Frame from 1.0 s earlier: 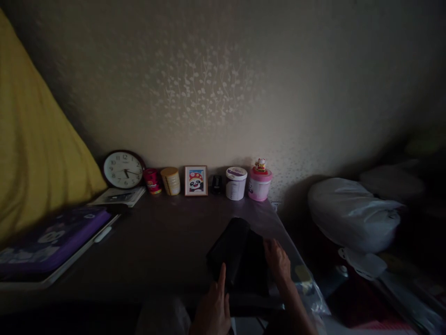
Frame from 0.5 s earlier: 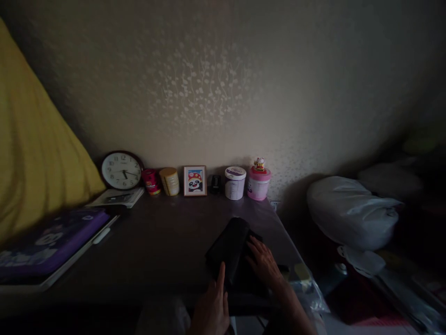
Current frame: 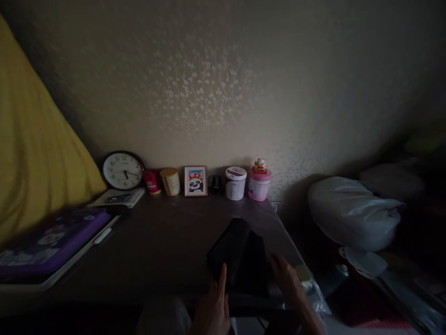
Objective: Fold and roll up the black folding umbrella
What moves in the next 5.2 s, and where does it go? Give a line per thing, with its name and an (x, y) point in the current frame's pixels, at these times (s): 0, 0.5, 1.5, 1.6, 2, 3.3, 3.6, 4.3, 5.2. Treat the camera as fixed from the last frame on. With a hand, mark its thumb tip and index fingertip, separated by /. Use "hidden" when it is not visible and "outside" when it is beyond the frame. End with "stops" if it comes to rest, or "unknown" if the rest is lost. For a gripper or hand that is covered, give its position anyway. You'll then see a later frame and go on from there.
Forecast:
left hand: (223, 295)/(224, 265) (223, 294)/(223, 266) (221, 294)/(219, 264) (220, 295)/(219, 263) (220, 296)/(216, 260) (220, 293)/(217, 264) (220, 291)/(217, 263) (220, 277)/(210, 259) (217, 281)/(210, 261)
right hand: (271, 259)/(267, 255) (263, 242)/(262, 246) (250, 224)/(248, 227) (243, 222)/(243, 224) (237, 224)/(237, 221) (229, 235)/(225, 234) (260, 233)/(255, 229) (245, 250)/(239, 243) (258, 252)/(255, 250)

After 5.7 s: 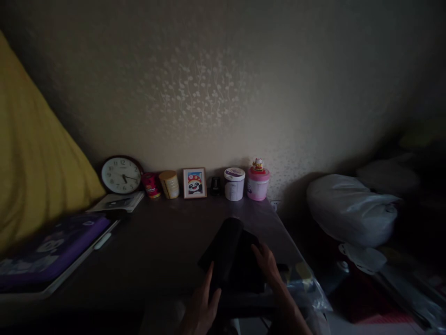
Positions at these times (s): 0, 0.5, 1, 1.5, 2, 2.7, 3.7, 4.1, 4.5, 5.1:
left hand: (217, 286)/(212, 263) (217, 290)/(213, 265) (216, 293)/(208, 266) (221, 297)/(218, 262) (220, 291)/(216, 262) (220, 289)/(214, 263) (217, 281)/(209, 259) (217, 285)/(210, 261) (218, 286)/(211, 260) (219, 294)/(213, 263)
right hand: (254, 246)/(254, 245) (235, 232)/(238, 226) (229, 234)/(229, 226) (225, 242)/(221, 234) (231, 233)/(226, 230) (253, 236)/(246, 232) (234, 290)/(234, 299) (259, 250)/(255, 248) (249, 239)/(250, 239) (232, 229)/(236, 223)

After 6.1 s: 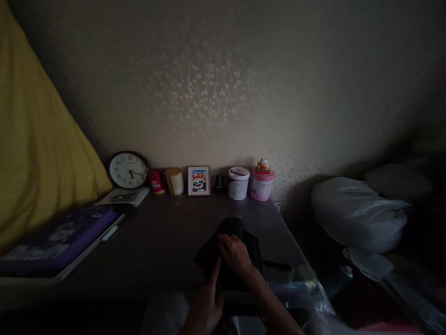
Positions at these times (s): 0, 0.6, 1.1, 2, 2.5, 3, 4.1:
left hand: (220, 292)/(219, 260) (221, 288)/(217, 262) (221, 286)/(216, 261) (218, 277)/(212, 257) (221, 281)/(213, 261) (220, 280)/(212, 261) (218, 291)/(211, 267)
right hand: (224, 244)/(218, 239) (237, 227)/(232, 223) (254, 232)/(246, 227) (249, 277)/(245, 283) (260, 245)/(256, 247) (254, 237)/(253, 237) (227, 236)/(226, 228)

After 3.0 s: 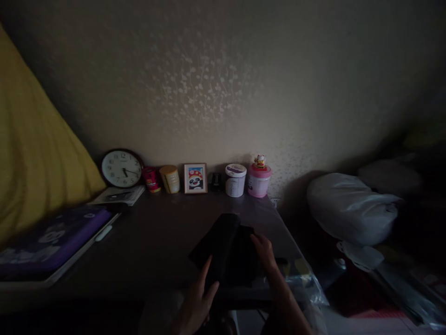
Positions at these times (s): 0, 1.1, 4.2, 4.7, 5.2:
left hand: (217, 277)/(209, 258) (215, 288)/(208, 264) (214, 281)/(210, 260) stops
right hand: (251, 234)/(250, 234) (224, 233)/(223, 225) (259, 245)/(254, 245) (245, 248)/(246, 240) (231, 236)/(233, 227)

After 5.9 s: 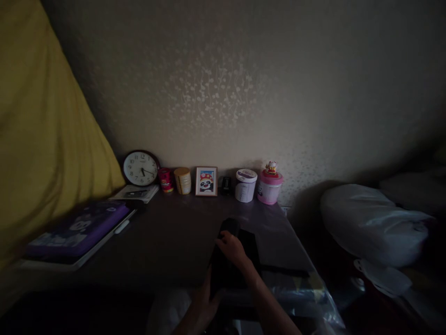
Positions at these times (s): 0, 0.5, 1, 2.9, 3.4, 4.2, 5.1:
right hand: (218, 240)/(219, 235) (216, 251)/(211, 249) (231, 231)/(226, 228) (248, 245)/(249, 239) (227, 236)/(229, 230) (218, 251)/(213, 247) (233, 225)/(230, 221)

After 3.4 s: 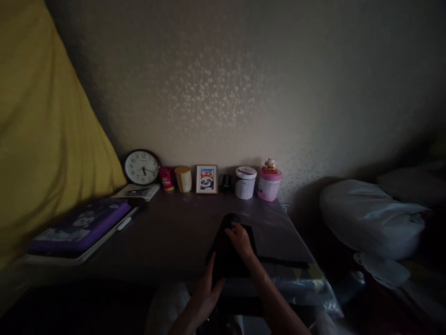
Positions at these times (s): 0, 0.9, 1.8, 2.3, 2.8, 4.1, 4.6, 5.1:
right hand: (228, 230)/(230, 224) (220, 244)/(214, 240) (234, 219)/(230, 216) (252, 230)/(248, 226) (249, 244)/(249, 238) (215, 253)/(212, 251) (219, 260)/(212, 260) (229, 232)/(224, 227)

